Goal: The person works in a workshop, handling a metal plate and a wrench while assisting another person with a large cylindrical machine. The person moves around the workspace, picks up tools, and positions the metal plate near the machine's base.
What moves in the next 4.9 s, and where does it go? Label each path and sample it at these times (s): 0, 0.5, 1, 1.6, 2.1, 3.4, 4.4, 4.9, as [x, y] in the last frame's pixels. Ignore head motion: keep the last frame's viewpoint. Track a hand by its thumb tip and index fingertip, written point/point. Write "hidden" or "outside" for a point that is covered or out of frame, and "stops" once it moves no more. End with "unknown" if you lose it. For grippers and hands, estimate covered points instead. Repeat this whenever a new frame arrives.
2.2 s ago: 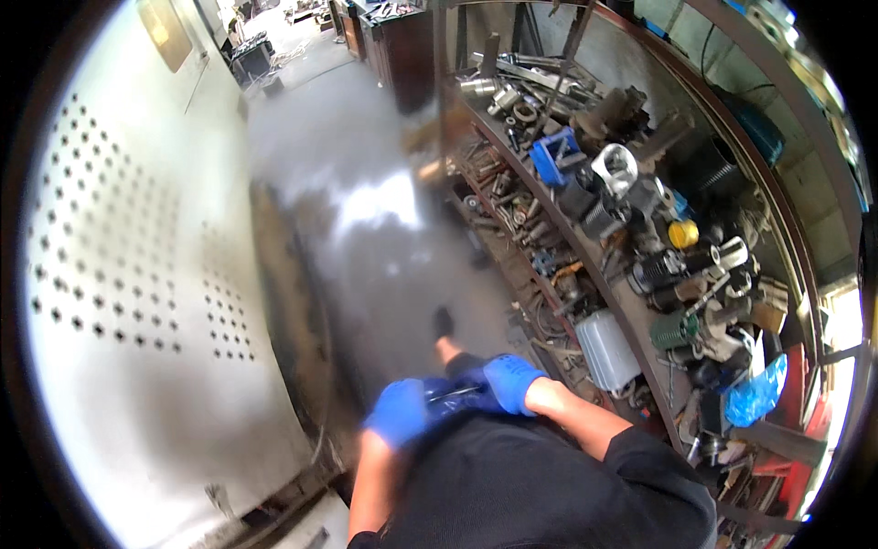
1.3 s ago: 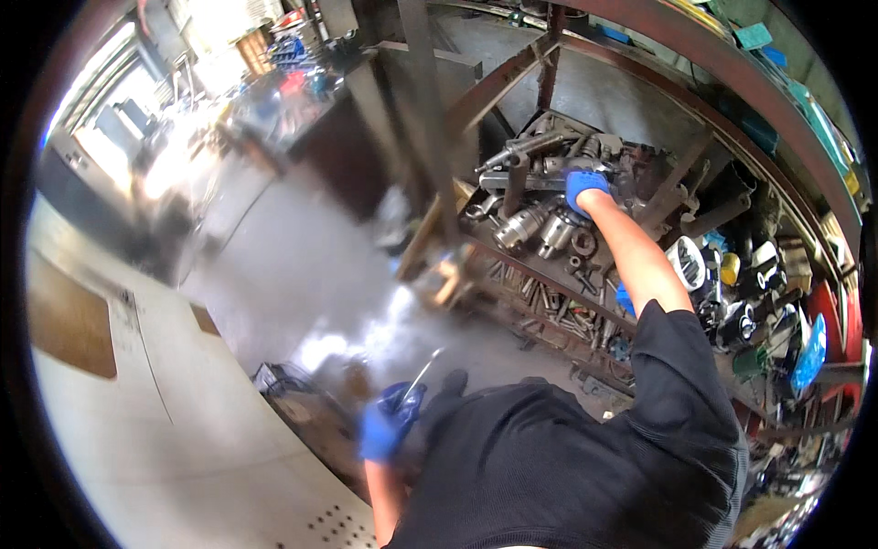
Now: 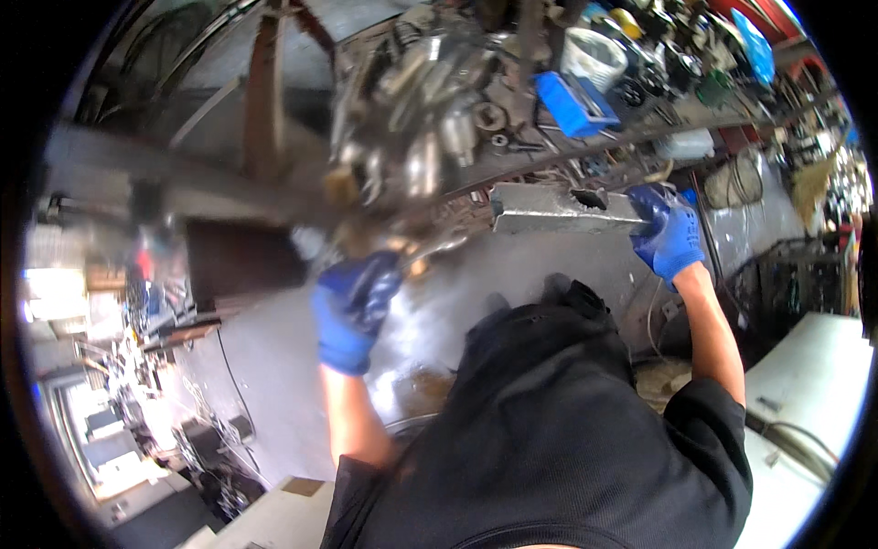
silver open-end wrench: [412, 255] [561, 238] [686, 228] hidden hidden [773, 212] [829, 178] [839, 165]
rectangular steel tube with a hole: [576, 210] [645, 238] [692, 246] [680, 240] [681, 242] [729, 295] [815, 230] [830, 203]
left hand: [388, 272]/[390, 259] [622, 221]/[595, 191] [676, 226]/[673, 202] [650, 229]/[639, 212] [663, 228]/[655, 215] [772, 201]/[767, 211] [828, 184]/[828, 182] [841, 174]/[840, 170]
right hand: [637, 221]/[630, 189] [701, 240]/[698, 214] [732, 261]/[733, 236] [720, 253]/[716, 230] [719, 255]/[716, 233] [729, 287]/[725, 286] [819, 223]/[816, 221] [832, 198]/[831, 196]

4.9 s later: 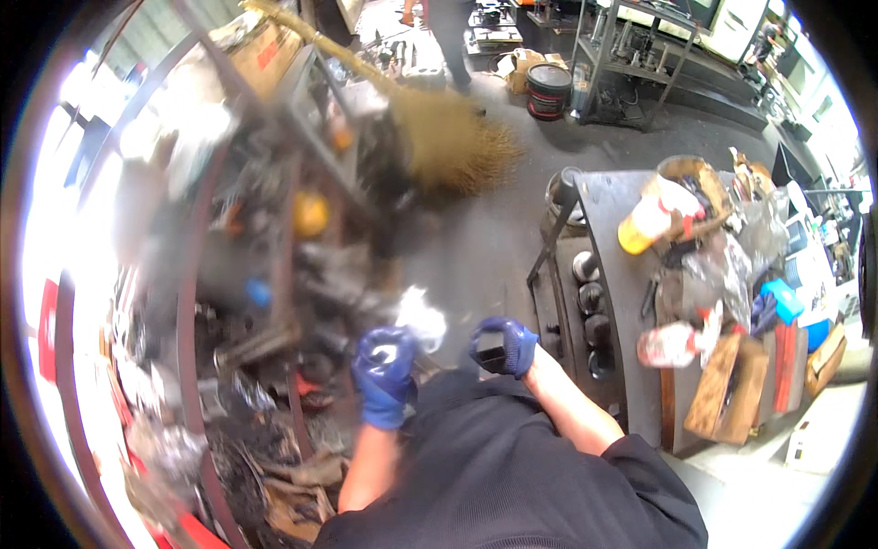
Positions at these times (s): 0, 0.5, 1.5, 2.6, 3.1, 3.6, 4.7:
silver open-end wrench: [384, 357] [431, 107] [442, 7] outside outside outside outside
rectangular steel tube with a hole: [494, 350] [488, 173] [571, 118] outside outside outside outside
left hand: [410, 341]/[398, 337] [405, 106]/[395, 104] [427, 1]/[435, 5] outside outside outside outside
right hand: [482, 337]/[475, 331] [478, 161]/[473, 162] [566, 116]/[564, 120] outside outside outside outside

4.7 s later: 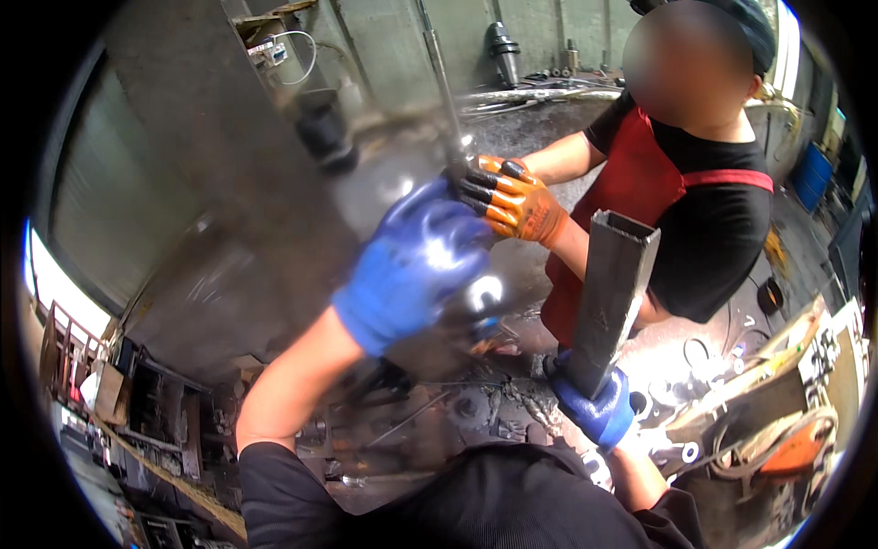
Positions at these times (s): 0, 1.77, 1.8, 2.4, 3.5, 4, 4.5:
silver open-end wrench: [477, 288] [543, 97] [542, 96] [510, 89] [487, 79] [500, 74] [502, 72]
rectangular steel tube with a hole: [608, 305] [668, 199] [668, 193] [608, 115] [606, 102] [617, 99] [606, 88]
left hand: [460, 275]/[481, 262] [527, 94]/[530, 86] [527, 93]/[531, 85] [498, 67]/[516, 57] [489, 70]/[476, 69] [481, 61]/[477, 63] [477, 65]/[472, 64]
right hand: [558, 384]/[561, 370] [739, 274]/[737, 212] [741, 268]/[738, 206] [693, 154]/[682, 117] [689, 134]/[686, 108] [690, 139]/[685, 108] [672, 114]/[673, 90]

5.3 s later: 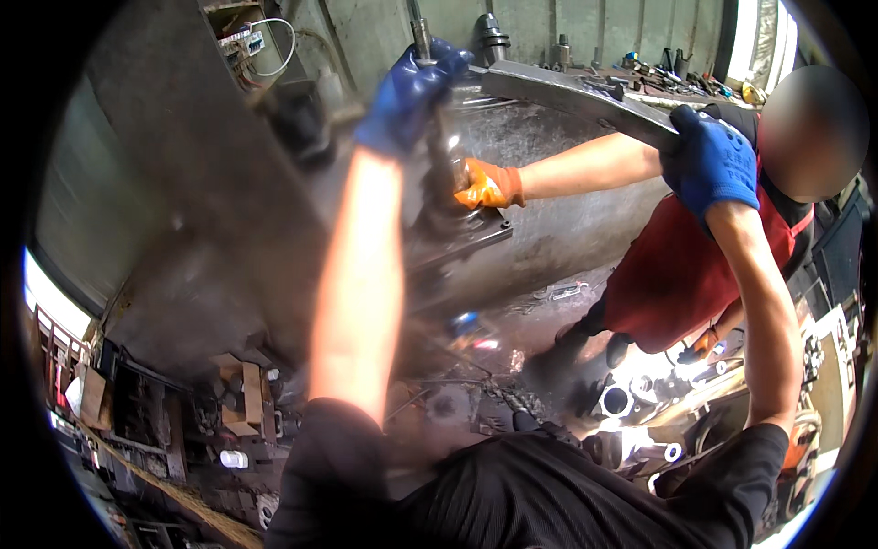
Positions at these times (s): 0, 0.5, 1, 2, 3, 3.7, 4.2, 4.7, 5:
silver open-end wrench: [475, 73] hidden hidden hidden hidden [476, 65] [493, 73] [478, 71] [458, 83]
rectangular steel tube with a hole: [587, 102] [571, 80] [562, 80] [551, 70] [554, 79] [575, 87] [631, 124] [712, 259] [676, 318]
left hand: [457, 61]/[451, 54] [445, 20]/[461, 39] [446, 23]/[454, 35] [439, 20]/[439, 36] [442, 27]/[448, 45] [401, 66]/[419, 64] [476, 57]/[523, 54] [466, 47]/[514, 66] [472, 55]/[511, 84]
right hand: [677, 139]/[680, 126] [654, 118]/[658, 106] [641, 111]/[647, 104] [629, 99]/[630, 82] [637, 104]/[638, 92] [648, 106]/[652, 93] [690, 169]/[697, 154] [679, 293]/[686, 292] [658, 353]/[665, 345]

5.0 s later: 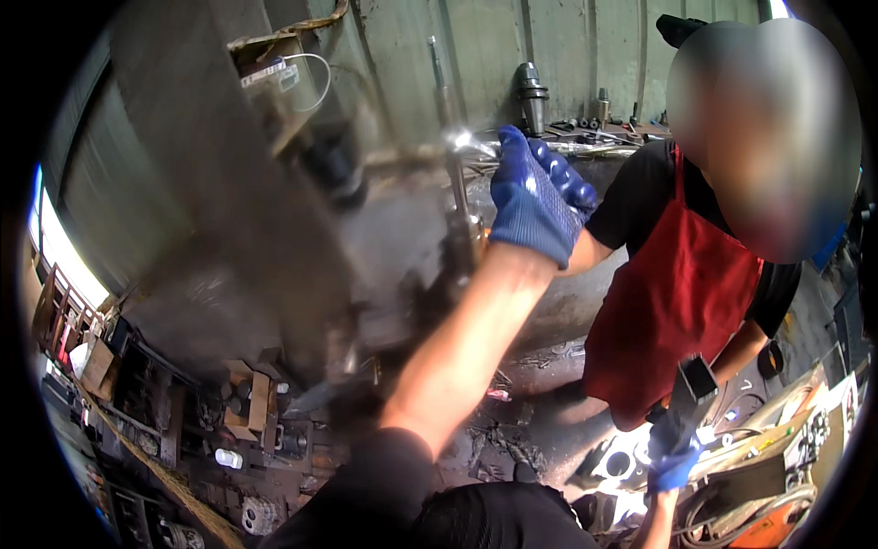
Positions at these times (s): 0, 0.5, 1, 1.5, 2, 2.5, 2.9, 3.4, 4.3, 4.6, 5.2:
silver open-end wrench: [499, 156] [524, 150] [347, 316] [382, 343] [436, 287] hidden hidden hidden hidden hidden hidden
rectangular steel tube with a hole: [685, 404] [675, 425] [623, 436] [520, 436] [515, 452] [513, 448] [511, 453] [503, 443] [515, 428] [517, 431] [522, 442]
left hand: [517, 127]/[551, 165] [509, 123]/[546, 153] [340, 319]/[385, 365] [363, 333]/[400, 382] [410, 325]/[450, 337] [456, 351]/[472, 334] [449, 414]/[474, 392] [483, 438]/[488, 396] [507, 427]/[521, 390] [509, 426]/[525, 391] [524, 428]/[534, 395]
right hand: [661, 436]/[669, 429] [625, 436]/[633, 429] [564, 459]/[573, 450] [507, 464]/[522, 459] [520, 473]/[533, 463] [516, 471]/[528, 461] [499, 472]/[510, 466] [499, 466]/[514, 459] [506, 451]/[518, 446] [510, 453]/[521, 447] [515, 464]/[524, 460]

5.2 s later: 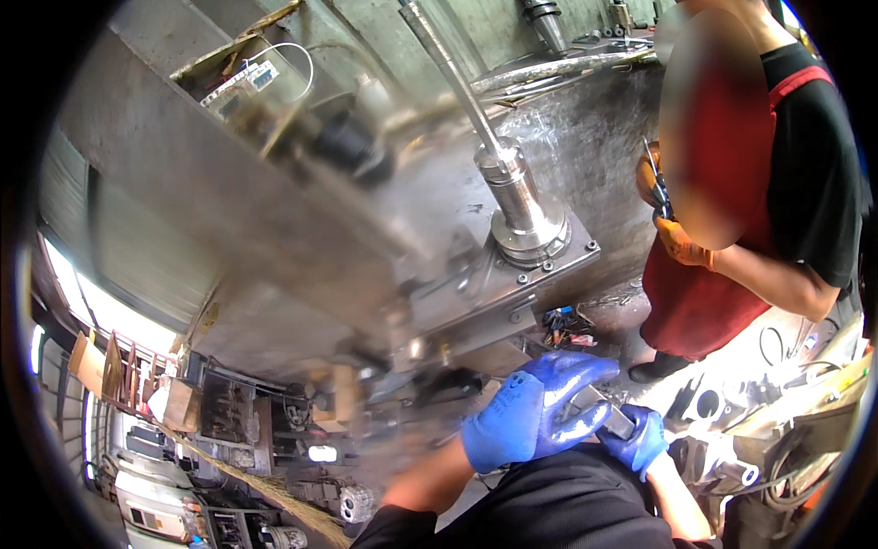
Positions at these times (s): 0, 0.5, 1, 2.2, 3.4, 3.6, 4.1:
rectangular steel tube with a hole: [604, 413] [606, 408] [601, 405] hidden [546, 400] [557, 395] [575, 395]
left hand: [603, 410]/[611, 366] [607, 398]/[616, 357] [602, 400]/[607, 358] [405, 339]/[389, 320] [505, 415]/[517, 356] [522, 416]/[524, 344] [551, 413]/[547, 346]
right hand: [599, 432]/[609, 425] [601, 431]/[611, 420] [599, 432]/[606, 412] [590, 402]/[600, 395] [553, 427]/[573, 424] [563, 425]/[579, 422] [572, 424]/[587, 414]

